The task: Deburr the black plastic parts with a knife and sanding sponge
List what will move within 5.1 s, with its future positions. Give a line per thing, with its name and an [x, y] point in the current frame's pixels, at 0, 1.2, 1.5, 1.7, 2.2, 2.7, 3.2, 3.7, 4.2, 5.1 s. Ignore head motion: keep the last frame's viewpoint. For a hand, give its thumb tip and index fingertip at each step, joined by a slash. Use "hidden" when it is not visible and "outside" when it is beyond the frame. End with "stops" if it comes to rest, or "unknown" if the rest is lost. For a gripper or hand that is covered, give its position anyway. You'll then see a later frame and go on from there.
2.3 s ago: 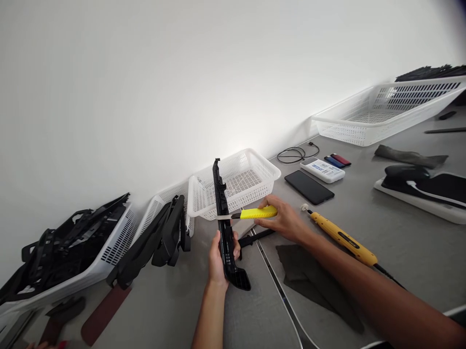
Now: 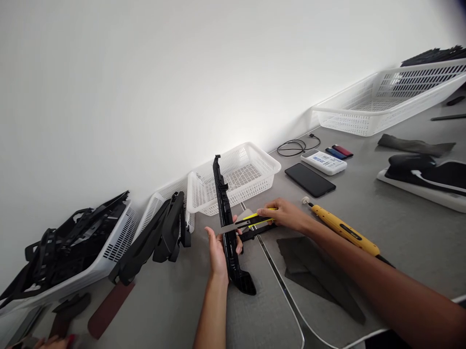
long black plastic part: [227, 224] [228, 232] [227, 234] [230, 233] [230, 231] [227, 241] [227, 241] [229, 247] [232, 250] [231, 251]
yellow utility knife: [248, 222] [254, 201] [250, 211] [251, 209] [252, 196] [251, 210] [254, 204] [255, 204] [256, 203] [254, 212]
left hand: [209, 225]/[237, 218] [219, 222]/[242, 222] [216, 223]/[241, 221] [219, 222]/[243, 221] [218, 223]/[243, 220] [213, 223]/[231, 226] [211, 226]/[230, 227] [215, 223]/[228, 222] [224, 224]/[235, 224] [214, 226]/[232, 230]
right hand: [255, 212]/[264, 222] [258, 201]/[256, 201] [256, 206]/[257, 213] [257, 201]/[265, 213] [258, 199]/[259, 195] [256, 210]/[253, 211] [261, 202]/[259, 207] [263, 201]/[263, 208] [264, 198]/[263, 204] [261, 211]/[260, 212]

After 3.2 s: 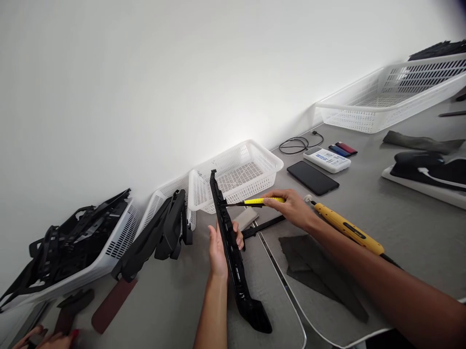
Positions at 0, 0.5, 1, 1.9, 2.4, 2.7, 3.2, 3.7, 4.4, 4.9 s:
long black plastic part: [229, 239] [231, 245] [233, 248] [232, 249] [232, 249] [234, 252] [235, 254] stops
yellow utility knife: [256, 202] [257, 202] [257, 201] [255, 210] [258, 195] [252, 206] [256, 201] [264, 188] [256, 196] [252, 213]
left hand: [212, 224]/[231, 225] [216, 221]/[229, 220] [225, 222]/[236, 222] [215, 224]/[233, 228] [216, 223]/[234, 232] [217, 222]/[237, 229] [227, 223]/[238, 227] [230, 223]/[240, 225] [227, 224]/[237, 222] [224, 224]/[237, 223]
right hand: [262, 200]/[261, 205] [265, 199]/[264, 206] [265, 196]/[265, 202] [263, 209]/[262, 210] [269, 190]/[270, 199] [260, 202]/[261, 209] [262, 196]/[265, 203] [267, 187]/[267, 190] [259, 200]/[255, 195] [259, 205]/[267, 220]

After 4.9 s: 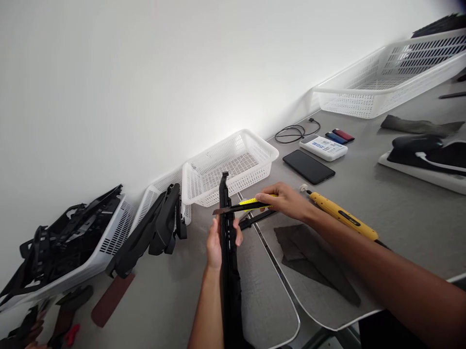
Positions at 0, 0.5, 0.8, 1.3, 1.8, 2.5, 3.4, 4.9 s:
yellow utility knife: [246, 205] [253, 187] [252, 185] [257, 179] [253, 189] [250, 189] [247, 204] [249, 200]
left hand: [218, 217]/[231, 215] [217, 217]/[226, 209] [220, 216]/[226, 204] [223, 218]/[229, 202] [220, 217]/[225, 201] [218, 216]/[226, 208] [209, 215]/[224, 207] [212, 213]/[225, 224]
right hand: [253, 196]/[261, 211] [258, 186]/[257, 189] [258, 187]/[255, 184] [261, 181]/[259, 178] [258, 188]/[255, 189] [257, 188]/[255, 185] [254, 194]/[266, 208] [256, 190]/[265, 202]

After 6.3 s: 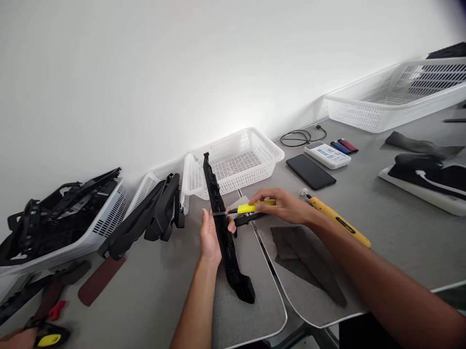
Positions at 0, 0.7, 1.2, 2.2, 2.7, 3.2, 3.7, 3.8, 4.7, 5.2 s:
long black plastic part: [222, 226] [226, 226] [228, 211] [226, 209] [224, 209] [225, 205] [224, 190] [223, 190] [219, 188] [213, 191]
yellow utility knife: [246, 208] [251, 192] [254, 184] [252, 193] [248, 200] [249, 194] [248, 192] [247, 195] [246, 195] [243, 202]
left hand: [205, 206]/[223, 208] [214, 206]/[230, 210] [230, 212]/[235, 215] [230, 213]/[231, 207] [230, 213]/[230, 208] [229, 214]/[231, 204] [234, 214]/[230, 204] [233, 215]/[228, 204] [209, 206]/[225, 207] [204, 206]/[220, 211]
right hand: [253, 206]/[250, 207] [256, 187]/[267, 203] [258, 185]/[260, 182] [256, 188]/[268, 203] [253, 203]/[258, 200] [255, 188]/[263, 202] [253, 195]/[255, 190] [253, 195]/[254, 192] [251, 198]/[254, 196] [249, 201]/[251, 206]

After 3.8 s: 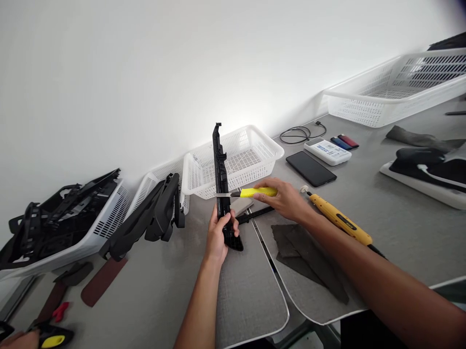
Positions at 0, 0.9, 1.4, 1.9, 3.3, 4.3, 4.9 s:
long black plastic part: [222, 189] [219, 187] [213, 190] [213, 191] [214, 187] [213, 189] [217, 189]
yellow utility knife: [247, 193] [246, 193] [243, 200] [244, 199] [242, 205] [249, 214] [248, 209]
left hand: [233, 213]/[228, 203] [209, 205]/[225, 205] [204, 205]/[220, 210] [211, 204]/[221, 211] [195, 208]/[217, 210] [192, 208]/[216, 212] [197, 207]/[218, 208]
right hand: [252, 193]/[254, 190] [251, 196]/[254, 194] [249, 199]/[251, 204] [249, 194]/[253, 203] [248, 200]/[261, 213] [252, 210]/[265, 216] [249, 205]/[260, 213]

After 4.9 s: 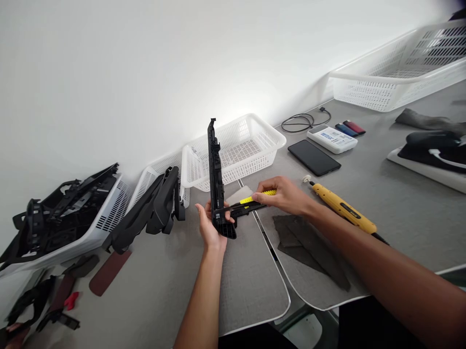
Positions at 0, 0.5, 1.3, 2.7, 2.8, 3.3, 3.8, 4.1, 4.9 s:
long black plastic part: [216, 181] [216, 183] [223, 198] [239, 197] [239, 198] [239, 200] stops
yellow utility knife: [248, 201] [249, 198] [248, 190] [271, 178] [271, 180] [268, 179] [266, 174] [263, 172] [266, 177]
left hand: [196, 200]/[217, 201] [204, 199]/[221, 200] [207, 201]/[232, 201] [226, 195]/[246, 196] [226, 194]/[247, 194] [239, 196]/[251, 196] [243, 197]/[250, 188] stops
right hand: [249, 197]/[261, 205] [250, 193]/[263, 201] [251, 191]/[266, 192] [270, 179]/[282, 182] [269, 180]/[282, 183] [269, 178]/[281, 182] [269, 175]/[279, 181] [269, 172]/[277, 180] [271, 180]/[272, 183]

